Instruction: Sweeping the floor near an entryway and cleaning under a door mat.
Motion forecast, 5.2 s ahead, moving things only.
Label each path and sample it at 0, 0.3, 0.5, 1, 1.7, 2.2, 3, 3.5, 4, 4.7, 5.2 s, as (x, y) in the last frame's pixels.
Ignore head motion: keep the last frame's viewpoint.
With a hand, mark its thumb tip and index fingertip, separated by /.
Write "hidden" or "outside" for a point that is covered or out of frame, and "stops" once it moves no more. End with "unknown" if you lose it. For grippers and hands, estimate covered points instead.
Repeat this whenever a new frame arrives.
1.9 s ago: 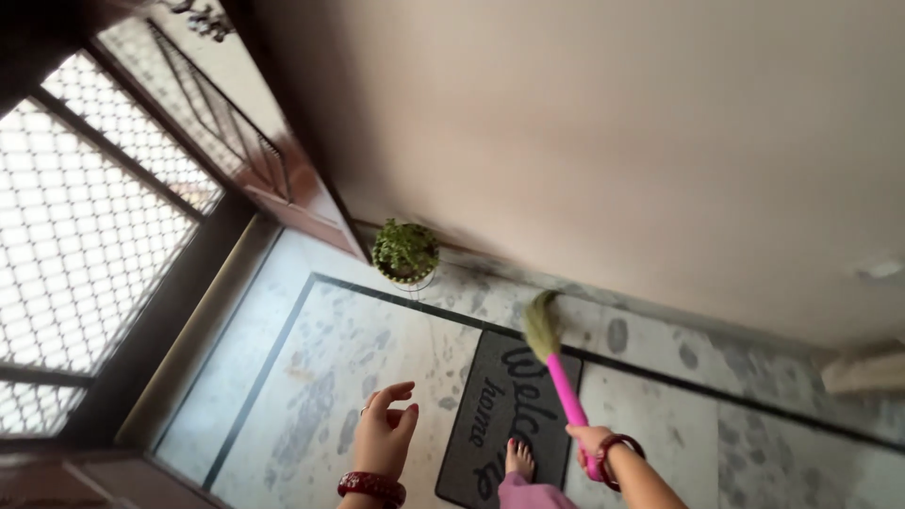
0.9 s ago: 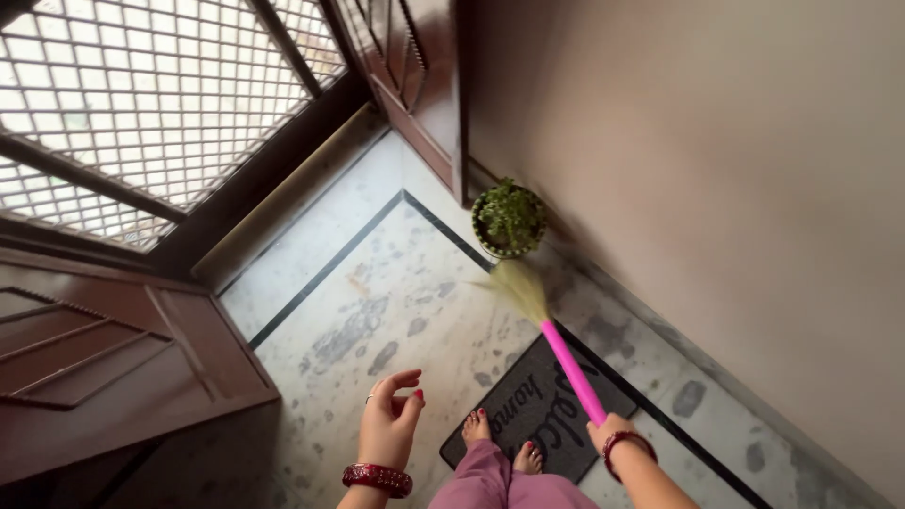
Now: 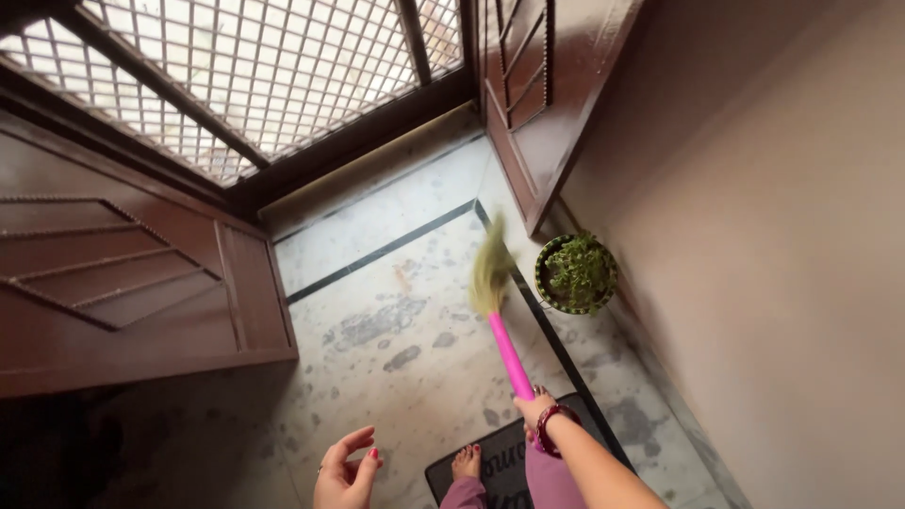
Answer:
grass broom with pink handle: (496, 320) (524, 296) (508, 296) (523, 334) (634, 452) (619, 427) (597, 436) (518, 414) (488, 505) (436, 330) (412, 328)
left hand: (374, 451)/(368, 431) (400, 446)/(391, 425) (417, 454)/(406, 433) (485, 475)/(476, 450) outside outside outside outside outside outside outside/(365, 505)
right hand: (517, 392)/(522, 395) (529, 379)/(534, 399) (531, 375)/(536, 390) (599, 435)/(615, 438) outside outside outside outside/(639, 495) (591, 494)/(563, 486) (539, 389)/(525, 362) (480, 369)/(474, 351)

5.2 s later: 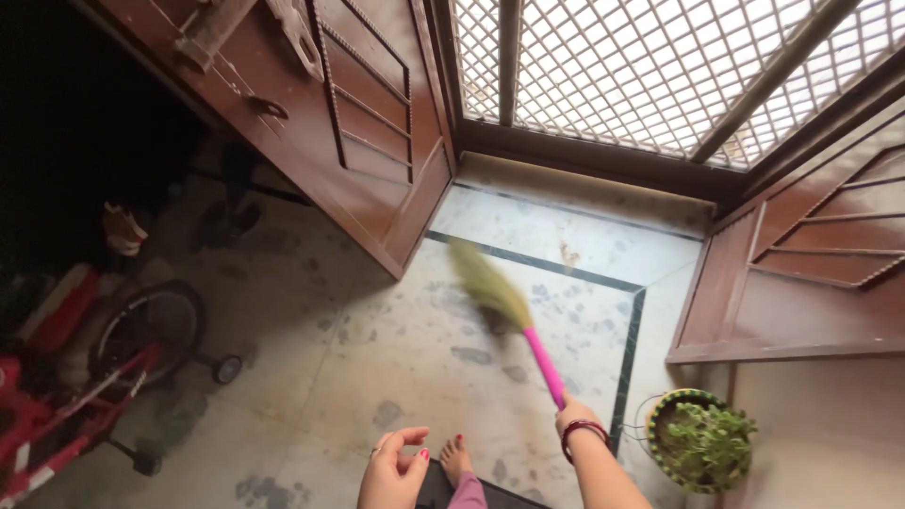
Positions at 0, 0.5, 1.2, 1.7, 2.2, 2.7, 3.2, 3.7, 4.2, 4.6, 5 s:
grass broom with pink handle: (527, 331) (451, 297) (478, 230) (494, 222) (475, 235) (563, 275) (511, 350) (619, 287) (554, 285) (610, 257) (626, 235)
brown metal door with long slide bolt: (325, 106) (325, 106) (287, 94) (281, 101) (278, 92) (293, 75) stops
left hand: (421, 453)/(421, 431) (392, 266)/(375, 250) (291, 154)/(234, 177) (293, 169)/(252, 176) (289, 161)/(244, 163) (347, 228)/(319, 227) (481, 384)/(478, 354) (474, 369)/(475, 353) (546, 315)/(545, 312) (522, 306)/(518, 309) (600, 231)/(604, 209)
right hand: (557, 412)/(560, 394) (479, 366)/(485, 348) (471, 305)/(484, 295) (495, 282)/(500, 277) (485, 323)/(498, 306) (559, 349)/(570, 337) (536, 453)/(544, 420) (609, 385)/(623, 363) (586, 347)/(576, 337) (617, 317)/(617, 309) (634, 355)/(638, 367)

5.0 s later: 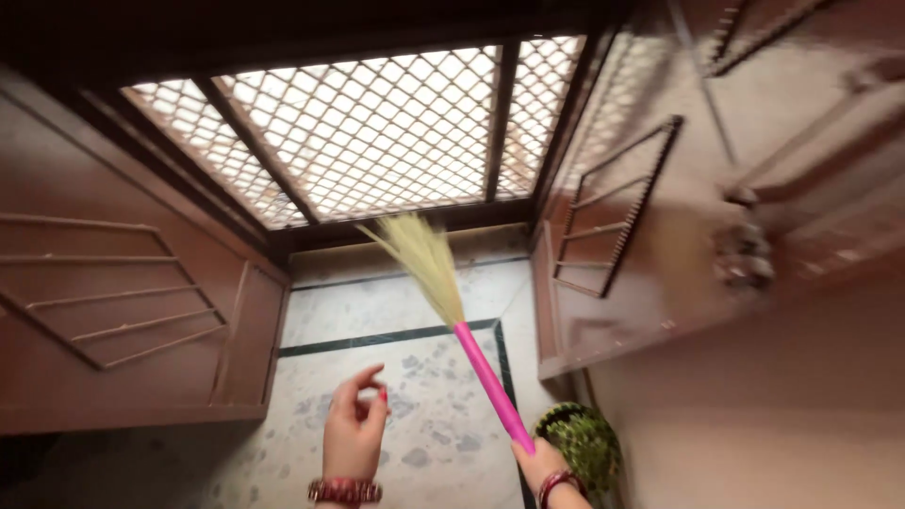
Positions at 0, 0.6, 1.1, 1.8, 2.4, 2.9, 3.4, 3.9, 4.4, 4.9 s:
grass broom with pink handle: (461, 328) (469, 399) (528, 460) (566, 483) (534, 430) (483, 363) (459, 339) (500, 349) (498, 351) (561, 346)
brown metal door with pull handle: (679, 198) (679, 198) (679, 198) (693, 131) (643, 136) (562, 134) (515, 117) (528, 128) (515, 124) (515, 126)
left hand: (383, 402)/(379, 375) (481, 321)/(495, 302) (712, 329)/(713, 269) (841, 264)/(833, 171) (728, 237)/(737, 169) (574, 177)/(591, 133) (498, 144)/(508, 92) (489, 158)/(506, 117) (482, 149)/(493, 103) (488, 143)/(504, 102)
right hand: (514, 449)/(526, 455) (488, 473)/(503, 491) outside outside (505, 452)/(499, 455) (460, 385)/(457, 388) (410, 375)/(409, 379) (456, 501)/(494, 465) (488, 444)/(506, 426) (527, 436)/(549, 419)

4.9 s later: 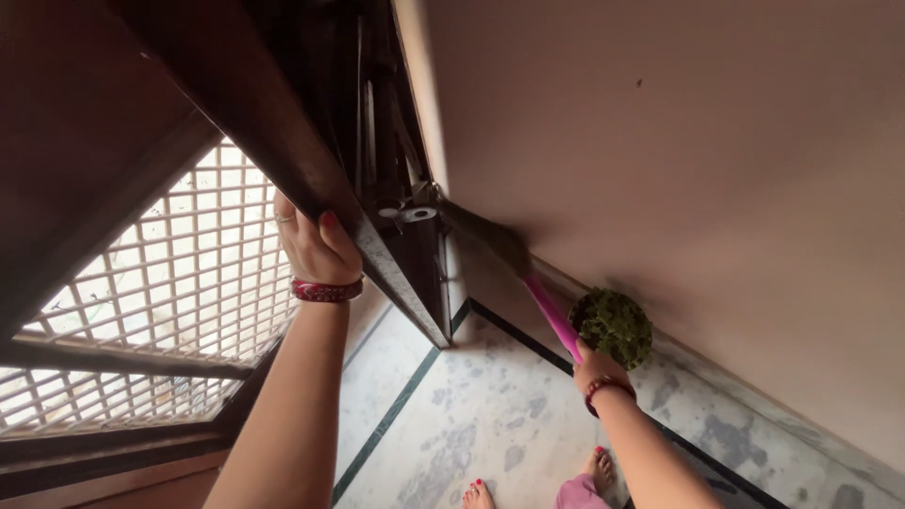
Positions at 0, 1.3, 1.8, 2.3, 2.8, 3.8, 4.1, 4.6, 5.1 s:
grass broom with pink handle: (532, 283) (537, 315) (545, 405) (575, 440) (390, 466) (437, 501) (453, 474) (466, 435) (438, 399)
brown metal door with pull handle: (332, 170) (376, 197) (368, 207) (393, 219) (394, 122) stops
left hand: (325, 213)/(303, 170) (340, 195)/(326, 163) (338, 196)/(319, 160) (356, 286)/(296, 234) outside outside outside outside outside
right hand: (579, 367)/(578, 339) (593, 384)/(585, 359) (659, 485)/(632, 454) outside outside outside outside outside outside

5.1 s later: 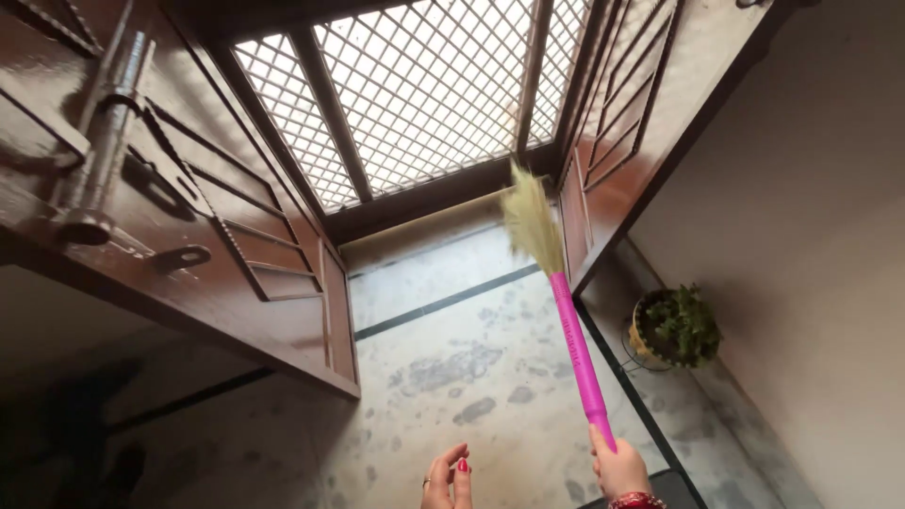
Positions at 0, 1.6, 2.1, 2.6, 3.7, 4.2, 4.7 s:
grass broom with pink handle: (559, 280) hidden hidden (488, 294) (530, 214) (492, 259) (454, 306)
left hand: (460, 463)/(461, 447) (467, 301)/(465, 294) (459, 253)/(456, 256) (450, 265)/(447, 268) (449, 273)/(447, 274) (449, 272)/(447, 272) (417, 279)/(416, 279)

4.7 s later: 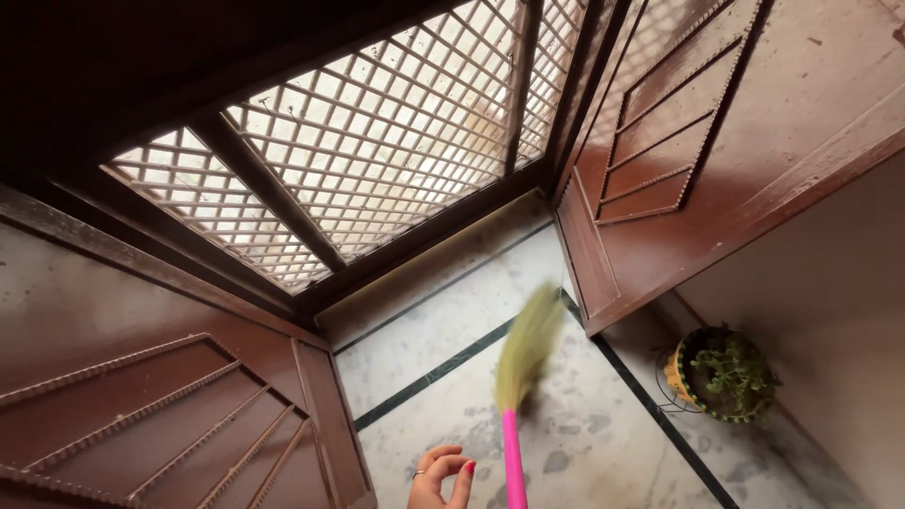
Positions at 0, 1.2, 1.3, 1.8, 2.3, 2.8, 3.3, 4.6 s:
grass broom with pink handle: (509, 413) (602, 430) (652, 464) (820, 403) (793, 362) (700, 346) (616, 265) (662, 359)
brown metal door with pull handle: (714, 141) (714, 141) (714, 141) outside outside outside outside (650, 19)
left hand: (469, 467)/(467, 463) (552, 398)/(548, 390) (598, 387)/(608, 367) (768, 239)/(694, 215) (847, 151)/(773, 139) (809, 157)/(768, 141) (656, 139)/(620, 137) (626, 150)/(603, 140)
right hand: (516, 476)/(520, 495) outside outside (836, 477)/(824, 480) (785, 412)/(769, 422) (648, 390)/(644, 403) (627, 355)/(633, 339) (714, 455)/(707, 433)

